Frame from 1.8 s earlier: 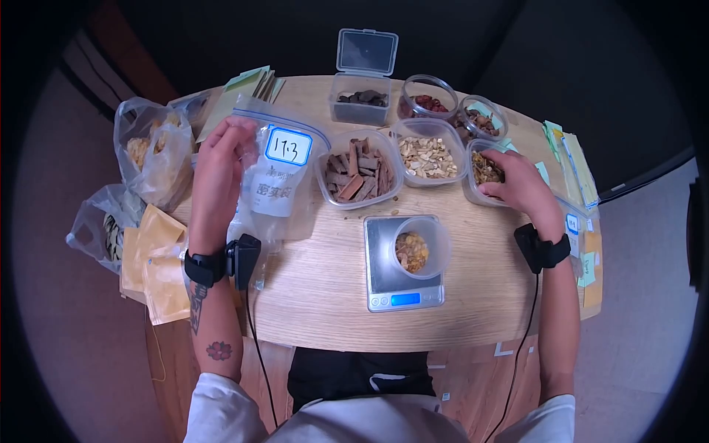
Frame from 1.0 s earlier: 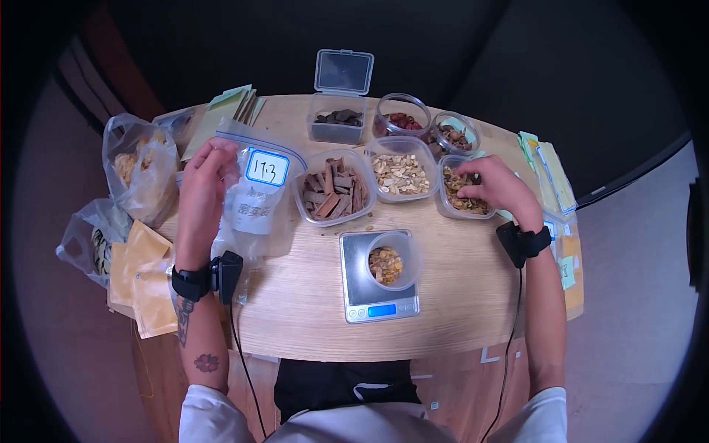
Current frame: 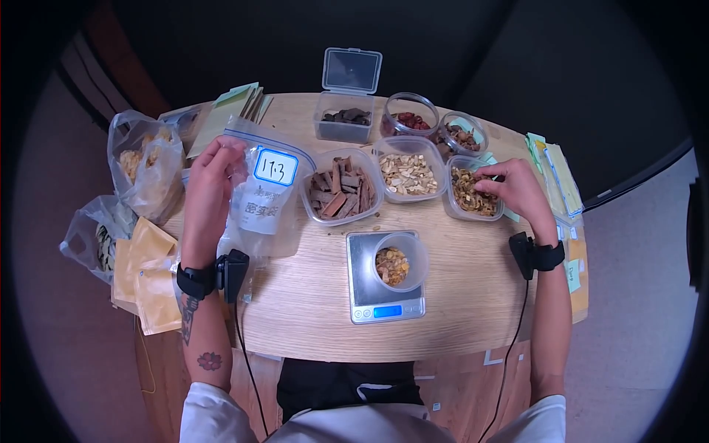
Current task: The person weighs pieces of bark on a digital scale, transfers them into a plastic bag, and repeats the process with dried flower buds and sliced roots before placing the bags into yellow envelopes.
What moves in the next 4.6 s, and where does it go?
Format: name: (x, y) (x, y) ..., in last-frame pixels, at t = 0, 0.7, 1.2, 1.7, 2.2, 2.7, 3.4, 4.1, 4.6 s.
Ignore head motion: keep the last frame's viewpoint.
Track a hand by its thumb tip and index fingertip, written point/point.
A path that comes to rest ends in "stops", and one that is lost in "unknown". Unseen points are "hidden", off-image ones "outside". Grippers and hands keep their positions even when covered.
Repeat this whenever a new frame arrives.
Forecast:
right hand: (480, 187)/(479, 173) (479, 180)/(476, 174) (394, 271)/(394, 260) (393, 267)/(392, 257) (396, 267)/(395, 257) (399, 265)/(401, 255) (404, 266)/(411, 261) (452, 219)/(450, 210) (478, 208)/(480, 185)

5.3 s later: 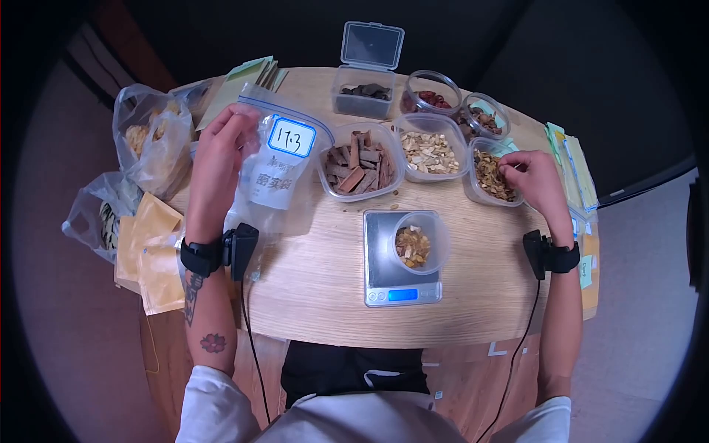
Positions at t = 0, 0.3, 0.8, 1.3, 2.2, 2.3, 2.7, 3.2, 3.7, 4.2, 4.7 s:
right hand: (506, 168)/(502, 164) (506, 167)/(500, 162) (445, 238)/(435, 227) (436, 240)/(430, 228) (435, 242)/(433, 229) (434, 243)/(434, 232) (447, 221)/(447, 213) (486, 186)/(492, 154) (488, 183)/(487, 164) (497, 167)/(496, 158) (503, 164)/(504, 158)

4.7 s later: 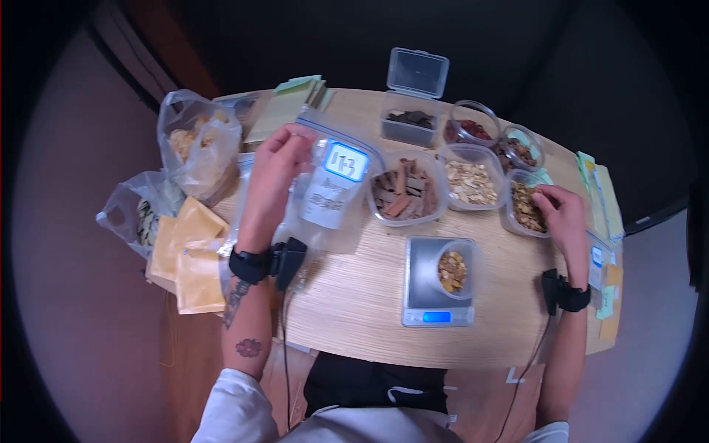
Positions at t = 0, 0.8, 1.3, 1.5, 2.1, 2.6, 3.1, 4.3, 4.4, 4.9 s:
right hand: (536, 197)/(537, 190) (488, 270)/(481, 250) (493, 268)/(492, 255) (496, 267)/(495, 254) (501, 247)/(498, 235) (484, 268)/(484, 248) (486, 260)/(485, 242) (482, 260)/(494, 253) (482, 261)/(492, 253) (517, 218)/(518, 205)

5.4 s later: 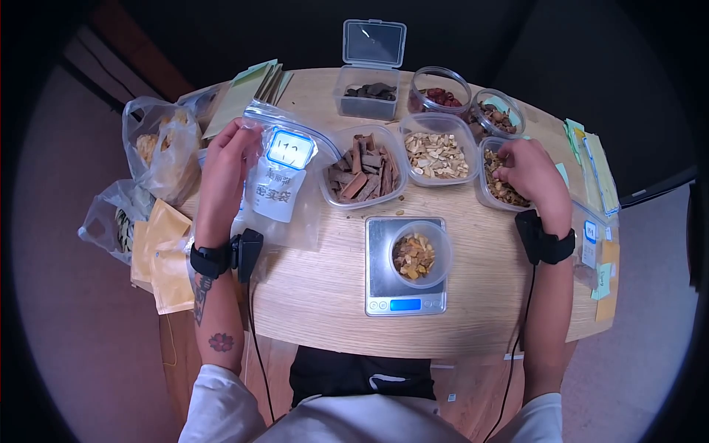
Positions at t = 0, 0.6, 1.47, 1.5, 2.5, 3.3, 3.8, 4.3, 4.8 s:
right hand: (502, 170)/(506, 155) (505, 163)/(506, 162) (448, 259)/(440, 253) (451, 256)/(444, 251) (503, 172)/(504, 164) (504, 167)/(505, 165) (451, 253)/(458, 249) (496, 184)/(493, 174) (498, 173)/(499, 162)

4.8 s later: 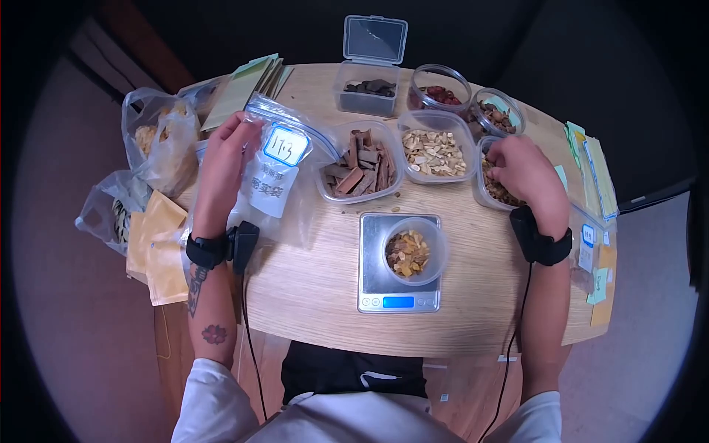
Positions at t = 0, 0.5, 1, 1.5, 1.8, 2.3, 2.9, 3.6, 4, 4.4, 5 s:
right hand: (495, 173)/(497, 162) (505, 160)/(505, 163) (502, 173)/(503, 171) (439, 238)/(432, 230) (497, 171)/(496, 159) (497, 174)/(500, 159) (503, 159)/(502, 160) (457, 242)/(453, 242) (438, 244)/(439, 238) (435, 245)/(436, 237) (496, 174)/(498, 166)

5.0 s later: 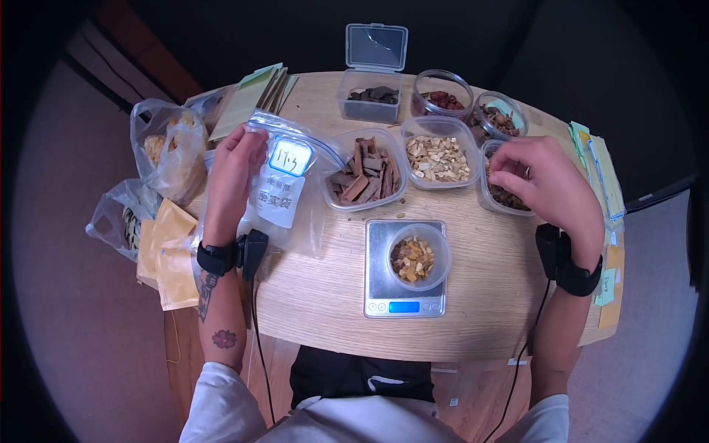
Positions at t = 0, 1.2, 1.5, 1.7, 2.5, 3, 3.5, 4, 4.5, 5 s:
right hand: (498, 179)/(500, 170) (428, 259)/(418, 257) (424, 262)/(416, 262) (421, 263)/(414, 264) (420, 265)/(423, 266) (442, 239)/(441, 241) (447, 235)/(447, 234) (440, 231)/(444, 231) (424, 265)/(423, 262) (417, 274)/(413, 274)

